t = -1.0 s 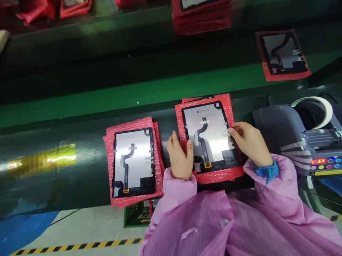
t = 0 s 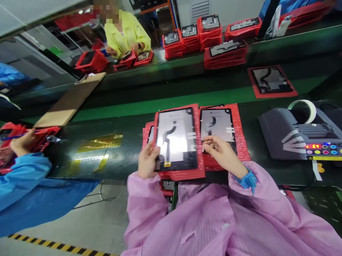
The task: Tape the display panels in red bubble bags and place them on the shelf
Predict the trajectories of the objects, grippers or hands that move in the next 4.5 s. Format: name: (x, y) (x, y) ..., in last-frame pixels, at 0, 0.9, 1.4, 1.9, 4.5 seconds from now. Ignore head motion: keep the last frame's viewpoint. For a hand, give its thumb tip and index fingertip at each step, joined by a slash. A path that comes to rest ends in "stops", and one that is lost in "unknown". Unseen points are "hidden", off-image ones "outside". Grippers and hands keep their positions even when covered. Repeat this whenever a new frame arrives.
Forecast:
display panel on red bubble bag: (177, 141) (163, 143) stops
display panel on red bubble bag: (220, 132) (220, 132) (220, 132) (220, 132) (192, 134)
white tape strip: (316, 171) (316, 171) (220, 135) (207, 131) hidden
left hand: (161, 145)/(158, 142) (212, 146)/(212, 139) (212, 146)/(211, 139) (211, 145)/(211, 139) (169, 136)/(169, 130)
right hand: (205, 145)/(205, 141) (320, 175)/(318, 180) (224, 128)/(228, 132) (205, 126)/(208, 128) (266, 122)/(268, 119)

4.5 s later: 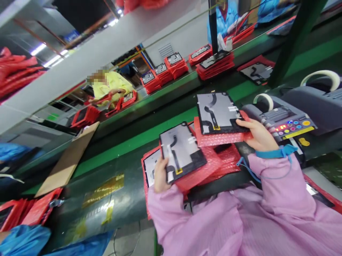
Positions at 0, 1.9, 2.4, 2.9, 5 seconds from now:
display panel on red bubble bag: (182, 151) hidden (160, 174) stops
display panel on red bubble bag: (220, 116) (209, 144) stops
display panel on red bubble bag: (259, 71) (259, 71) (250, 76) (244, 79) hidden
left hand: (163, 160)/(162, 154) (212, 103)/(210, 104) unknown
right hand: (233, 122)/(235, 118) (231, 136)/(226, 133) (232, 136)/(226, 136) (233, 134)/(229, 132) unknown

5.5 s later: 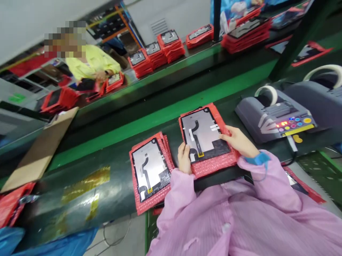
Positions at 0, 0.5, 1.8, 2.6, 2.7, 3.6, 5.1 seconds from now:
display panel on red bubble bag: (205, 135) (204, 138) (202, 134) (204, 135) (205, 137) (151, 165) hidden
white tape strip: hidden (290, 144) (198, 126) (198, 124) hidden hidden hidden
left hand: (186, 144)/(186, 142) (190, 146)/(182, 143) (204, 134)/(197, 128) (186, 140)/(182, 135) (187, 143)/(188, 141) (139, 167)/(137, 161) unknown

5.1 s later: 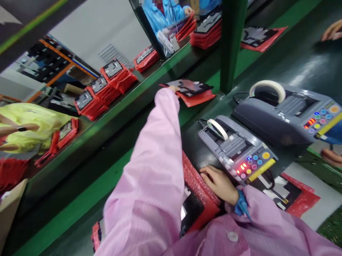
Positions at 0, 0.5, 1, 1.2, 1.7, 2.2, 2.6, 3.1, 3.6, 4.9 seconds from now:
display panel on red bubble bag: hidden (145, 214) (170, 198) (167, 196) (167, 196) (167, 196) (167, 196) (167, 196) (167, 196) (172, 190)
white tape strip: (262, 180) (262, 180) (198, 241) outside (151, 209) (151, 206) hidden hidden hidden hidden
white tape strip: hidden hidden hidden hidden hidden hidden hidden (262, 177) (240, 197) (155, 181)
right hand: (202, 173)/(200, 175) (277, 202)/(284, 197) unknown

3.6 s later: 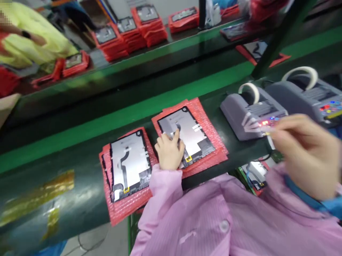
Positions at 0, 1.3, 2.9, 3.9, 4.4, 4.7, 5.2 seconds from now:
display panel on red bubble bag: (186, 137) (186, 137) (131, 168) stops
display panel on red bubble bag: (260, 53) (260, 53) (229, 70) (181, 82) (189, 137) stops
white tape strip: (266, 129) (176, 124) hidden hidden hidden hidden hidden
white tape strip: hidden hidden hidden (276, 140) (215, 143) (176, 146) (175, 140)
left hand: (180, 141)/(177, 130) (166, 143)/(160, 137) (234, 59)/(223, 68) (179, 84)/(182, 80) (177, 152)/(163, 141) (177, 154)/(168, 145) (176, 155)/(177, 145)
right hand: (271, 128)/(270, 133) (196, 121)/(200, 122) (219, 129)/(216, 130) (250, 149)/(252, 149) unknown

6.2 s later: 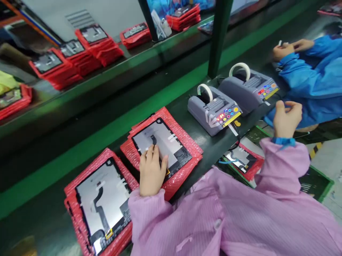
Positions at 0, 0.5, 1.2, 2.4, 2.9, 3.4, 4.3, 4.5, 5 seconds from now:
display panel on red bubble bag: (161, 150) (161, 150) (161, 150) (147, 160) (108, 198) stops
white tape strip: (233, 130) (201, 132) (163, 135) hidden hidden hidden hidden hidden hidden
white tape strip: hidden hidden hidden (229, 133) (229, 133) (202, 148) (142, 165) (143, 164) (144, 158)
left hand: (166, 155)/(160, 145) (166, 153)/(156, 143) (166, 152)/(155, 143) (118, 184)/(112, 177) (64, 230)/(51, 228) (155, 178)/(152, 170) (159, 173)/(156, 169) (159, 173)/(158, 168) (160, 170)/(157, 164)

